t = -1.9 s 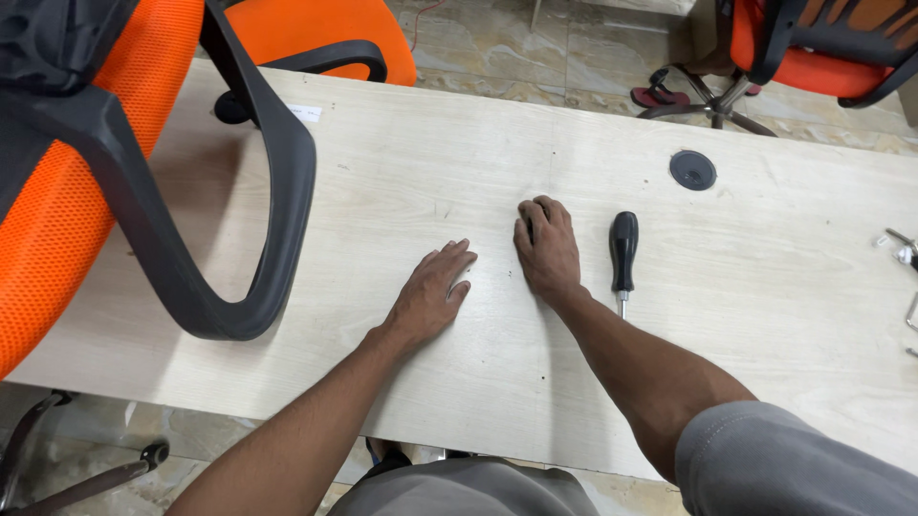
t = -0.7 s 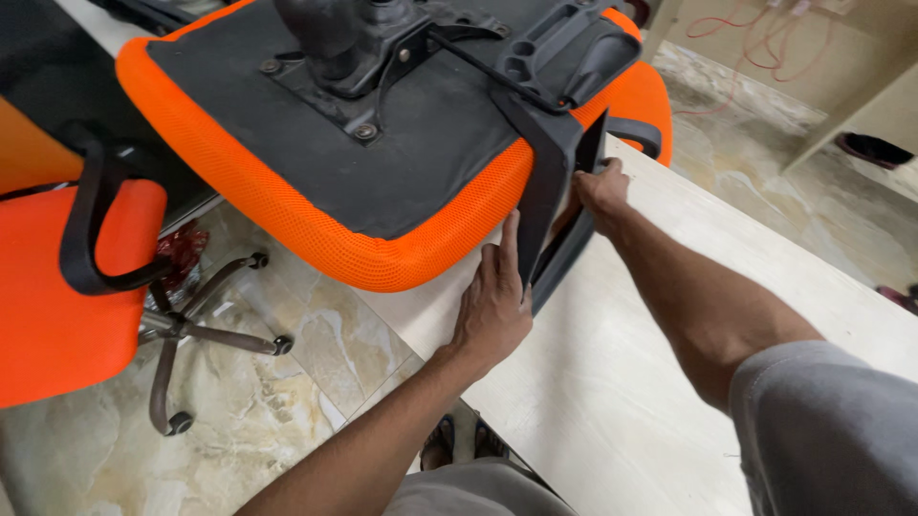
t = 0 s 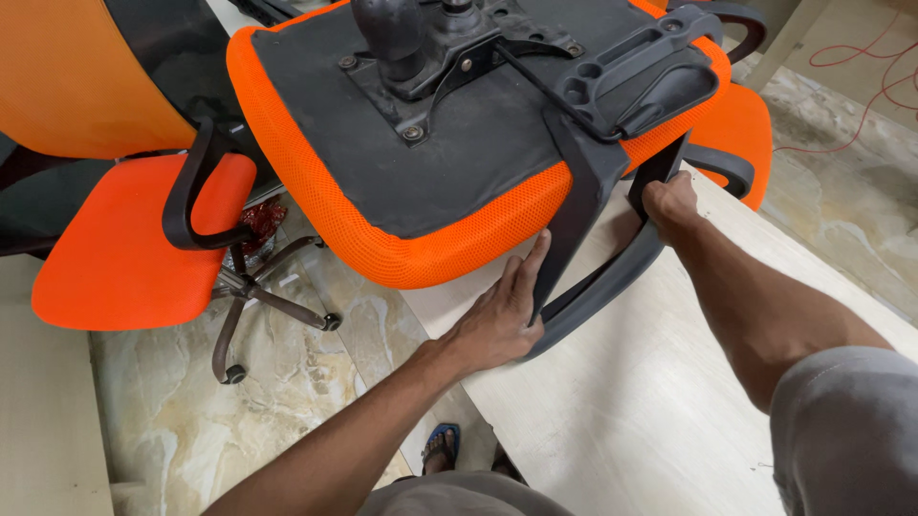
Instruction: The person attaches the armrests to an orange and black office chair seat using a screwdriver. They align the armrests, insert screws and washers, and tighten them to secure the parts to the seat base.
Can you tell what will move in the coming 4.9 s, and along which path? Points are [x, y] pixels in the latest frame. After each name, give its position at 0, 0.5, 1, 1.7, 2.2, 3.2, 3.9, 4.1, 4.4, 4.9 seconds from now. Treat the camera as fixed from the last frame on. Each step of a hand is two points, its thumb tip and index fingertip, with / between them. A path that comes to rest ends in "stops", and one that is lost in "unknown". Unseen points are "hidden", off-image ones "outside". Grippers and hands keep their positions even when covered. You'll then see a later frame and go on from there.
orange and black chair seat with armrests: [452, 112] [469, 69] [431, 65] [452, 62] [458, 73] [448, 44] [535, 84] [539, 75] [537, 57] [486, 53]
left hand: [535, 316]/[547, 230] [422, 281]/[443, 196] [348, 245]/[369, 168] [396, 195]/[379, 190] [375, 134]/[372, 124] [385, 108]/[382, 98] outside outside outside outside
right hand: [661, 182]/[663, 191] [615, 228]/[651, 234] [545, 259]/[592, 277] [655, 216]/[662, 208] [561, 239]/[575, 234] [566, 209]/[590, 202] [592, 221]/[627, 201] [601, 215]/[627, 206] [594, 216]/[629, 198] [408, 209]/[484, 232]

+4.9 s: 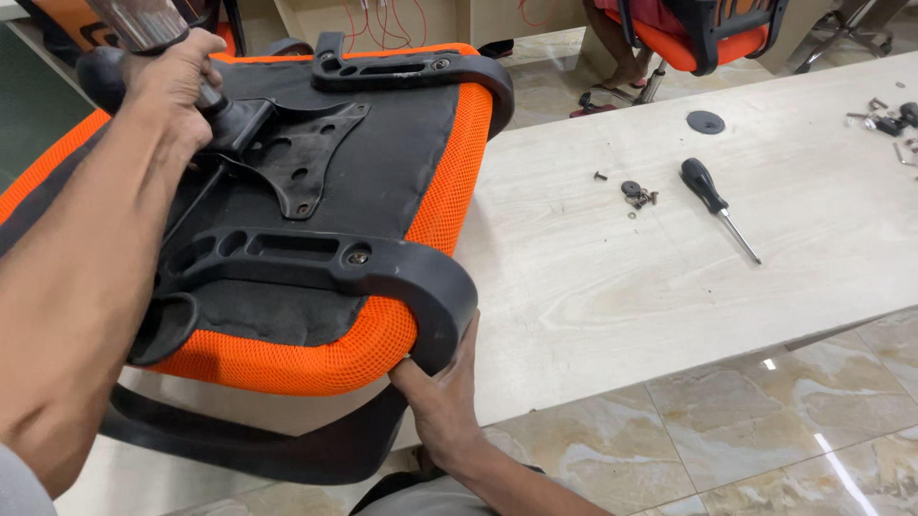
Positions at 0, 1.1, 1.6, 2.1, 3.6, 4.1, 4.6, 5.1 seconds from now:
orange and black chair seat with armrests: [251, 201] [197, 249] [197, 222] [143, 275] [87, 304] [70, 317] [78, 313] [89, 313]
left hand: [217, 42]/[197, 48] [160, 88]/[133, 83] [160, 79]/[143, 97] [20, 224]/outside [9, 410]/outside outside outside outside
right hand: [386, 349]/[428, 296] outside [175, 489]/[160, 481] [393, 342]/[438, 304] [304, 456]/[379, 394] [303, 449]/[378, 392] [314, 449]/[384, 390] [333, 466]/[383, 388]

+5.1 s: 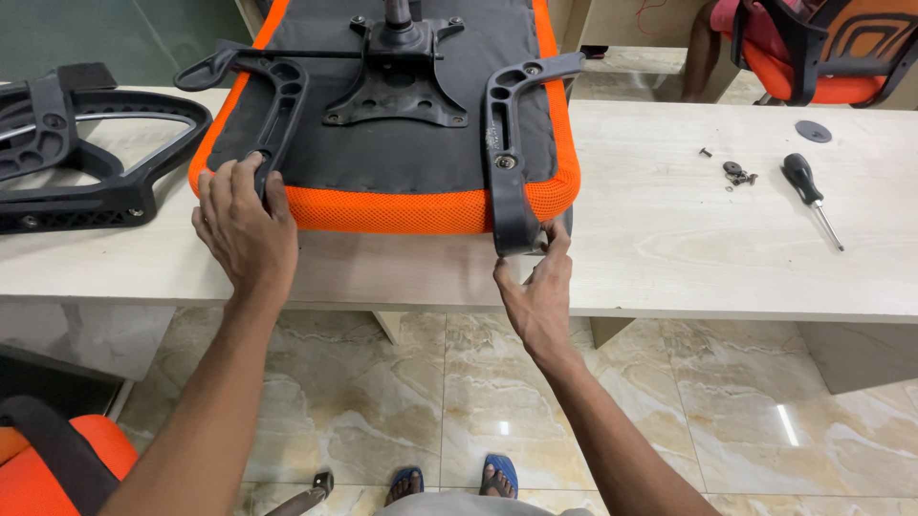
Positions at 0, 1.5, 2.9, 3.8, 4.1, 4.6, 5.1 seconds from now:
orange and black chair seat with armrests: [394, 103] [363, 107] stops
dark metal screw: hidden hidden [775, 195] [771, 184] [771, 184] [777, 183] [765, 167]
flat silver washer: hidden hidden [769, 179] [766, 179] [767, 183] [765, 183] [758, 152]
left hand: [279, 178]/[258, 161] [699, 238]/[690, 234] [735, 188]/[732, 159] [753, 187]/[742, 186] [750, 189]/[740, 187] [756, 197]/[747, 193] [749, 156]/[739, 156]
right hand: [503, 265]/[550, 220] [736, 232]/[729, 227] [783, 197]/[775, 196] [776, 184]/[768, 187] [776, 186]/[769, 189] [783, 183]/[775, 185] [774, 168]/[762, 168]

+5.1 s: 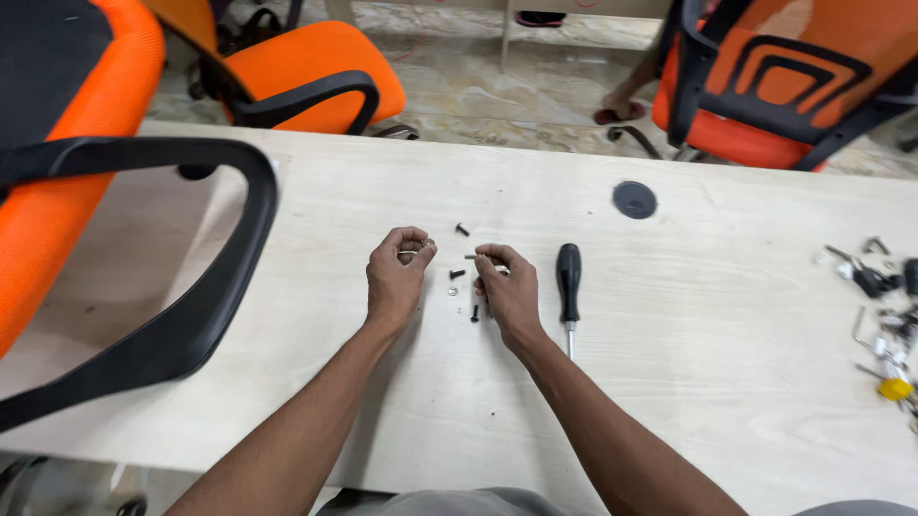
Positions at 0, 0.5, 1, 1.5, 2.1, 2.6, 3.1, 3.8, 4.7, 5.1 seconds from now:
dark metal screw: [473, 257] [77, 327] outside outside outside outside outside outside outside outside
flat silver washer: [410, 252] [12, 361] outside outside outside outside hidden hidden hidden hidden
left hand: [433, 246]/[427, 242] [52, 341]/[61, 325] outside outside outside outside outside outside outside outside
right hand: [479, 260]/[476, 256] [86, 331]/[89, 323] outside outside outside outside outside outside outside outside

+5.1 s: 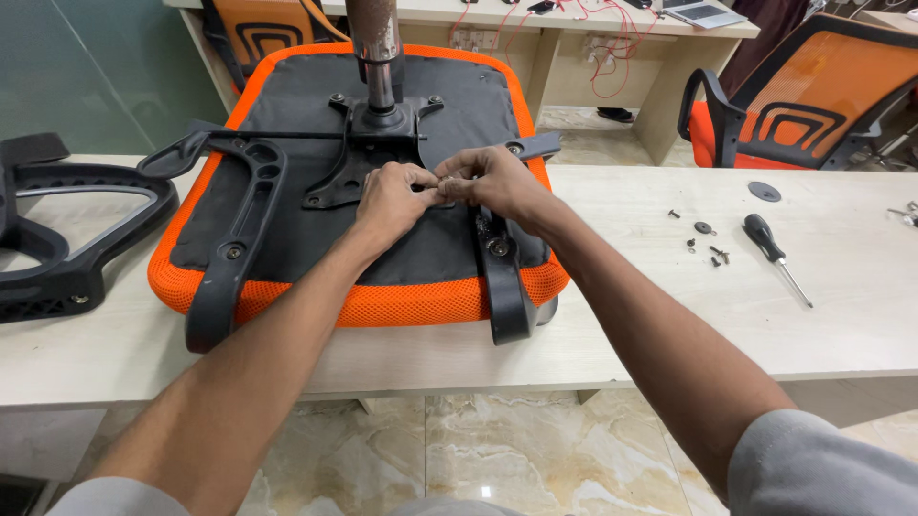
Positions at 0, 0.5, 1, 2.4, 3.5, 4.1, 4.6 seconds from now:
left hand: [447, 197]/[441, 188] [430, 185]/[430, 177] [427, 185]/[428, 178] [423, 183]/[424, 178] stops
right hand: [444, 189]/[439, 181] [447, 188]/[455, 185] [444, 187]/[458, 190] [440, 193]/[448, 190] [429, 194]/[449, 185] [432, 198]/[439, 181] [427, 196]/[449, 183]

